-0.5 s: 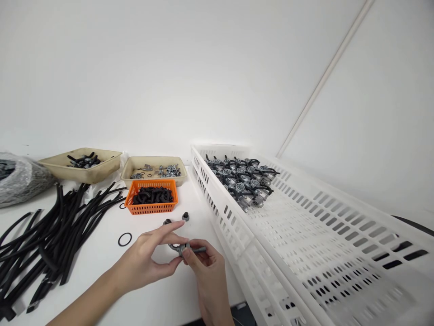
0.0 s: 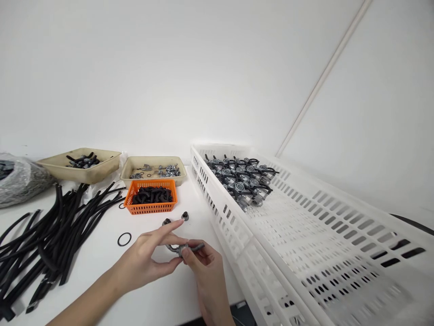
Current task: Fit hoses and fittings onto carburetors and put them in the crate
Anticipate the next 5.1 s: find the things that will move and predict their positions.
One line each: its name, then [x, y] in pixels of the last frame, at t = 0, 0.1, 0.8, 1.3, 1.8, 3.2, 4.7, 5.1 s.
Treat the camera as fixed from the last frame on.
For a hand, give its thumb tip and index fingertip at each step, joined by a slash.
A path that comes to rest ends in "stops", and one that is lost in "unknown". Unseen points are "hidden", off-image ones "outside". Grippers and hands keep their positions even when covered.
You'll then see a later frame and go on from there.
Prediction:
left hand: [178, 255]/[184, 219] [178, 254]/[185, 218] [175, 254]/[181, 220] [170, 248]/[176, 216] [172, 250]/[175, 218] [173, 252]/[178, 224] [183, 255]/[184, 228] [186, 259]/[185, 244]

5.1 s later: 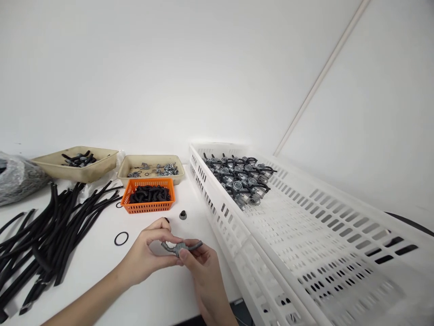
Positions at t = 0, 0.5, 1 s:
left hand: [184, 258]/[183, 243] [180, 260]/[181, 246] [176, 253]/[177, 240]

